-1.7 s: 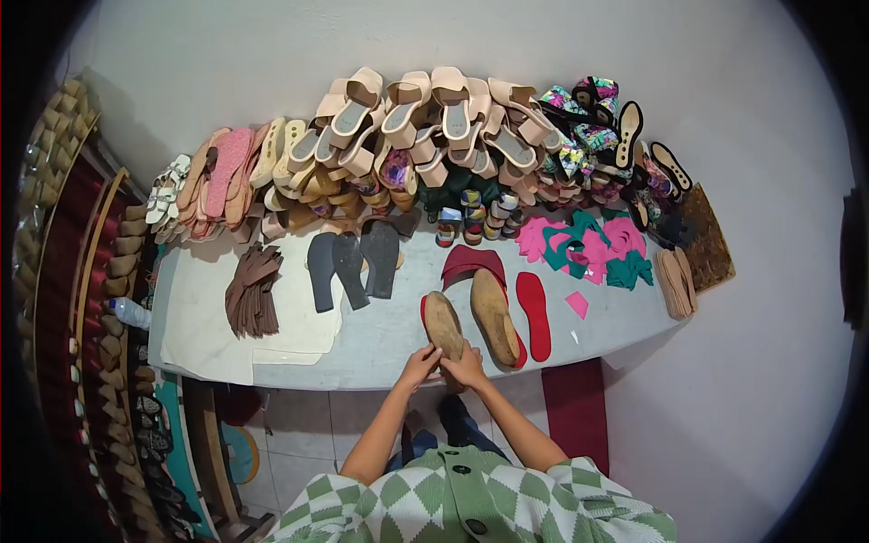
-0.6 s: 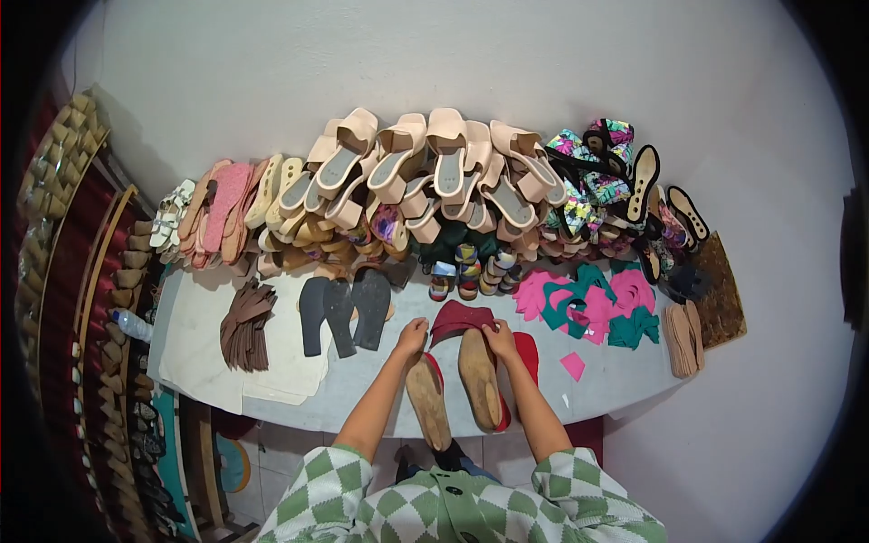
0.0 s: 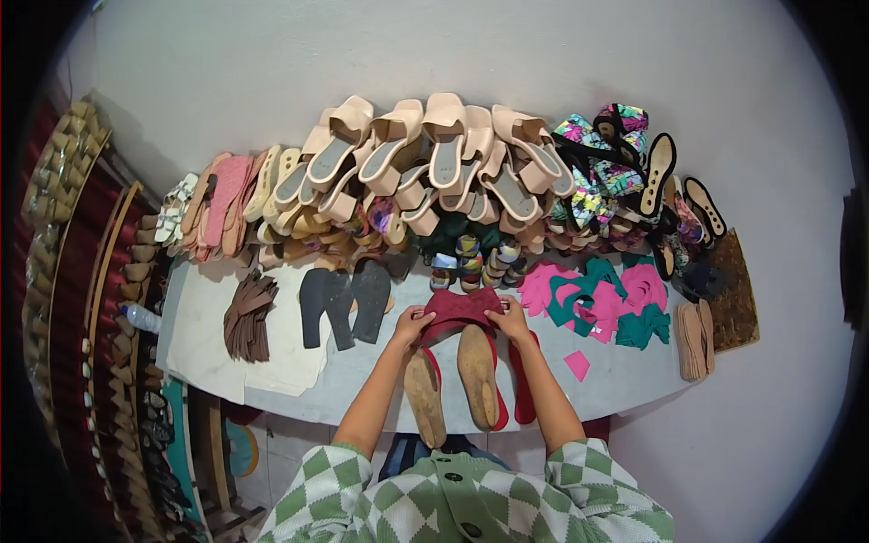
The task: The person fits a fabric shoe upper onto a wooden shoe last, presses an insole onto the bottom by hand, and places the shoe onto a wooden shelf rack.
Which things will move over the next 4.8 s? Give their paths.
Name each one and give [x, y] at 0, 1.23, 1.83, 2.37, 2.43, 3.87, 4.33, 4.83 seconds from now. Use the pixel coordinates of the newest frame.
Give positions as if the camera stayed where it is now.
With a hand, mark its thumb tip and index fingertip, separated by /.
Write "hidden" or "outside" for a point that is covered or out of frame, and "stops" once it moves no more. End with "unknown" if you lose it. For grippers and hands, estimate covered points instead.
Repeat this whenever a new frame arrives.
maroon fabric shoe upper: [458, 312] [469, 322] [416, 365] [410, 372] [410, 372] [405, 358] [410, 360] [409, 367]
maroon fabric shoe upper: [464, 297] [469, 315] [445, 311] stops
left hand: [433, 310]/[430, 310] [448, 319]/[440, 321] [380, 366]/[383, 358] [384, 376]/[386, 373] [385, 377]/[387, 374] [392, 361]/[393, 363] [387, 363]/[387, 360] [392, 370]/[393, 367]
right hand: [484, 312]/[494, 299] [490, 331]/[488, 320] [446, 362]/[447, 355] [441, 364]/[449, 349] [442, 366]/[447, 351] [424, 366]/[428, 365] [438, 361]/[442, 352] [430, 373]/[435, 365]

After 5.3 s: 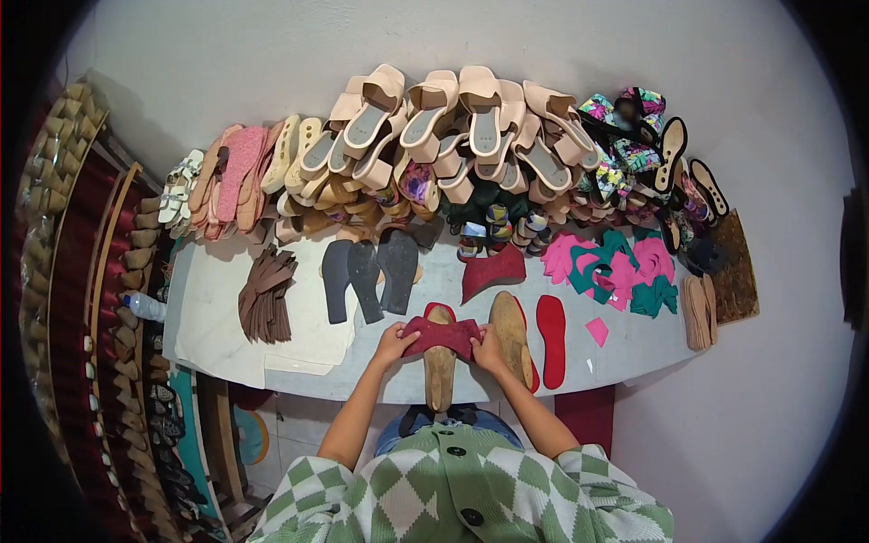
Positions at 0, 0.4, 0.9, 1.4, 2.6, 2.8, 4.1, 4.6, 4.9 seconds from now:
left hand: [419, 333]/[415, 331] [419, 335]/[414, 332] [418, 336]/[412, 338] [421, 335]/[411, 336] [420, 339]/[403, 333] [416, 328]/[404, 306] [418, 332]/[466, 311] [423, 331]/[456, 323] [424, 331]/[456, 322]
right hand: [471, 338]/[478, 328] [465, 340]/[474, 331] [463, 341]/[470, 325] [464, 342]/[465, 331] [463, 341]/[469, 332] [462, 341]/[465, 335] [455, 335]/[460, 332] [452, 332]/[450, 331] [444, 350]/[446, 339]

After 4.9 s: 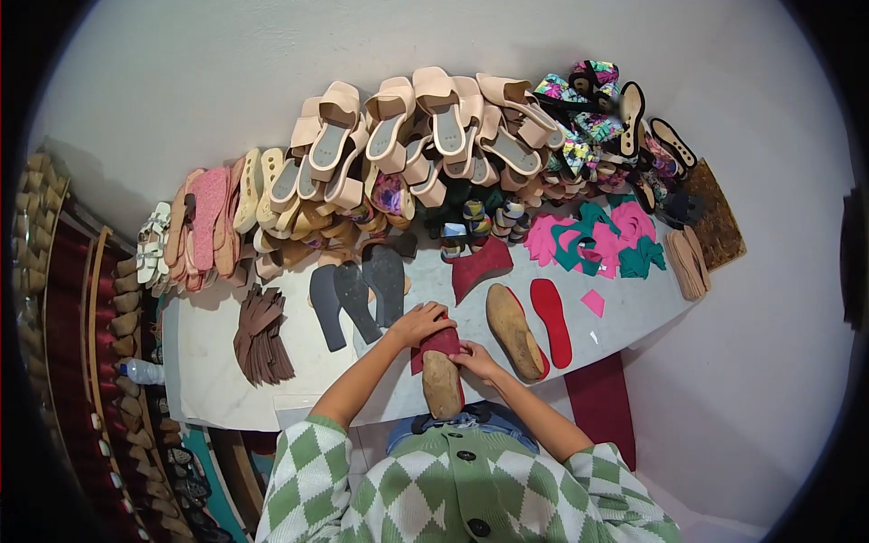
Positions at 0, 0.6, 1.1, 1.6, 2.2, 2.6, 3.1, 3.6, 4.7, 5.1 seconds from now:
wooden shoe last: [440, 371] [441, 370] [445, 366] [446, 364] [451, 363] [453, 363] [456, 364] [458, 364] [454, 363] [447, 364]
left hand: [425, 340]/[455, 324] [422, 341]/[455, 324] [419, 346]/[433, 307] [420, 347]/[418, 320] [422, 344]/[422, 324] [425, 341]/[421, 323] [427, 342]/[428, 334] [426, 344]/[420, 339] [446, 332]/[436, 331] [443, 336]/[421, 332]
right hand: [449, 354]/[449, 343] [450, 363]/[455, 343] [447, 358]/[462, 332] [437, 369]/[464, 332] [449, 368]/[462, 331] [457, 369]/[464, 333] [461, 368]/[465, 333] [462, 367]/[466, 333] [452, 368]/[466, 331] [449, 365]/[463, 335]

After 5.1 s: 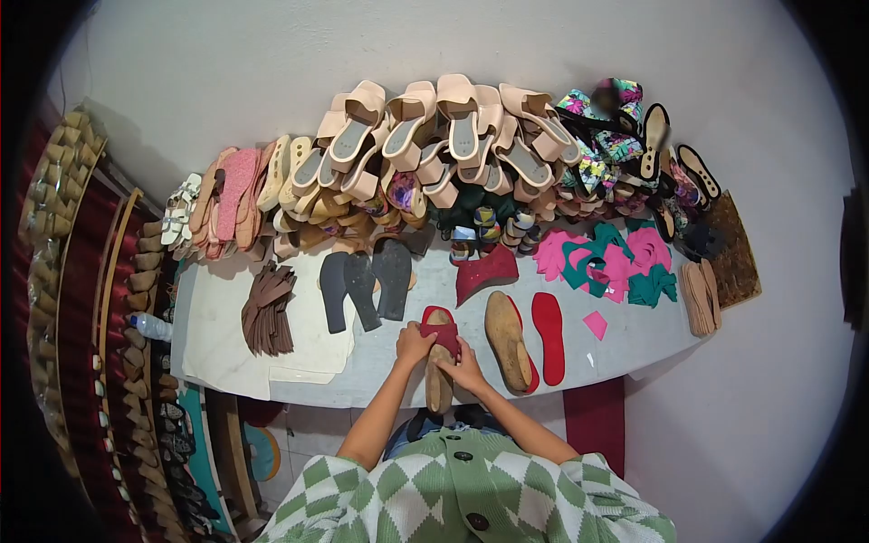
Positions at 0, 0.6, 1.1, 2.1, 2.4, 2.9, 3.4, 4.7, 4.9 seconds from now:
wooden shoe last: [439, 362] [434, 364] [401, 383] hidden hidden hidden hidden hidden hidden
red insole with grey underside: [428, 314] [426, 314] [413, 363] [398, 359] [418, 351] [410, 352] [416, 352] [407, 354] [401, 356]
maroon fabric shoe upper: [441, 335] [436, 336] [401, 346] [381, 344] [397, 338] [418, 333] [424, 333] [411, 333] [405, 335]
left hand: [438, 334]/[419, 328] [431, 364]/[419, 346] [403, 355]/[393, 343] [390, 360]/[389, 342] [410, 356]/[407, 335] [388, 334]/[391, 323] [389, 327]/[401, 322] [373, 331]/[386, 329] [365, 336]/[379, 334]
right hand: [438, 363]/[458, 337] [452, 357]/[454, 344] [417, 364]/[416, 354] [411, 354]/[413, 337] [423, 352]/[431, 324] [410, 355]/[422, 325] [427, 311]/[423, 318] [413, 314]/[410, 319] [412, 312]/[405, 321]

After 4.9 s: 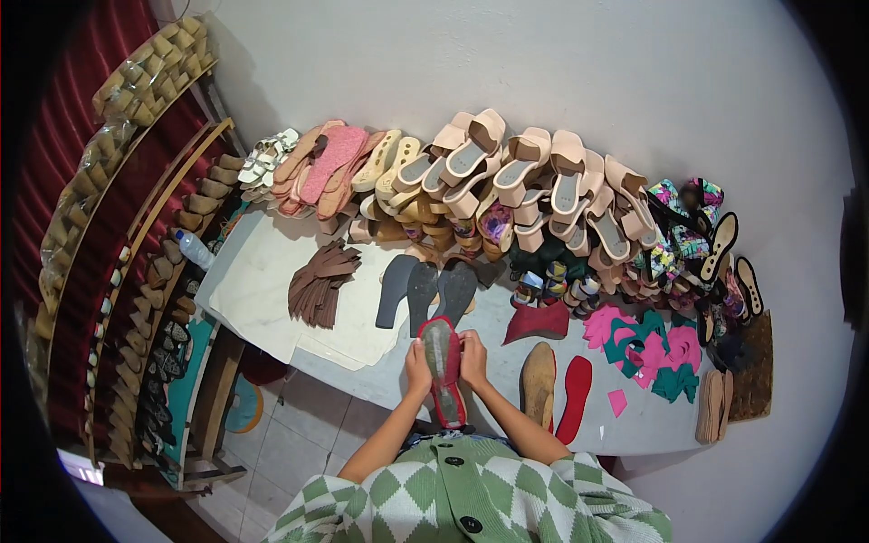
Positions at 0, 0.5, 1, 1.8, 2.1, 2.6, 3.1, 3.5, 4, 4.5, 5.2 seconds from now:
red insole with grey underside: [443, 371] [395, 356] [393, 366] [407, 364] [412, 363] [410, 366] [407, 371] [411, 375] [408, 368] stops
maroon fabric shoe upper: [454, 353] [403, 339] [396, 349] [412, 348] [418, 348] [415, 355] [412, 361] [413, 357] [413, 351] [415, 348] hidden
dark grey outsole: [421, 296] [421, 296] [417, 293] [451, 296] [454, 308] [425, 337] [421, 340] [411, 342] [431, 325] [424, 322] [424, 322]
dark grey outsole: [456, 289] [456, 289] [456, 289] [456, 289] [456, 289] [456, 289] [456, 289] [456, 289] [456, 289] [455, 286] [423, 336]
left hand: [416, 341]/[428, 344] [361, 332]/[374, 331] [359, 346]/[364, 341] unknown
right hand: [470, 334]/[459, 341] [419, 335]/[418, 332] [409, 335]/[420, 321] [468, 340]/[460, 320] [476, 353]/[467, 332] [458, 374]/[445, 357] [451, 364]/[445, 358] [436, 370]/[430, 355] [449, 347]/[449, 335] [450, 310]/[475, 297] [440, 372]/[425, 355]

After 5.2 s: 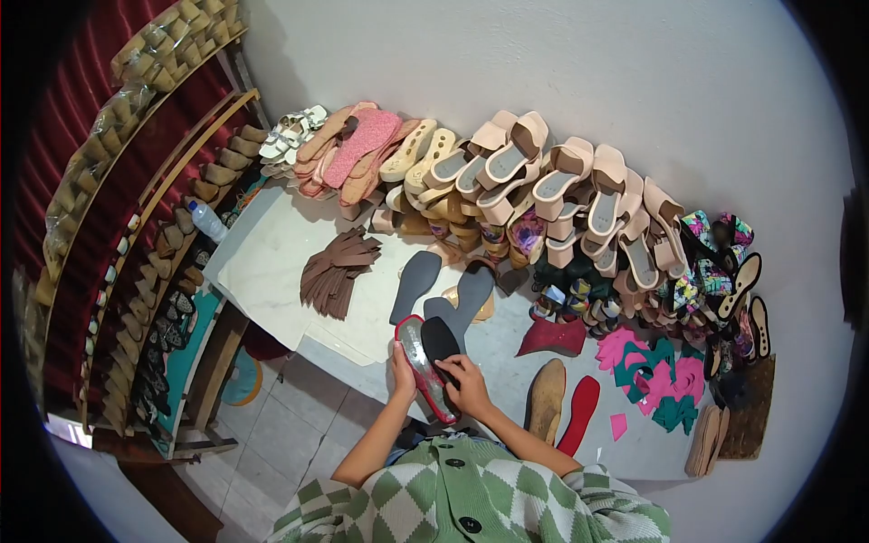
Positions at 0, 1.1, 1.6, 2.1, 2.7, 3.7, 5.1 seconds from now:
red insole with grey underside: [422, 367] [410, 384] [413, 388] [415, 392] [468, 404] [466, 404] [423, 376]
dark grey outsole: [441, 346] [405, 385] [409, 377] [402, 384] [374, 383] [356, 368] [387, 370]
left hand: [393, 344]/[409, 340] [388, 353]/[403, 346] [384, 338]/[397, 337] [388, 336]/[395, 335] [375, 354]/[383, 353] [377, 334]/[375, 347] [425, 352]/[410, 363]
right hand: [453, 382]/[440, 363] [417, 390]/[413, 365] [415, 389]/[409, 366] [426, 379]/[418, 361] [432, 363]/[434, 376] [433, 365]/[434, 375] [441, 369]/[445, 382]

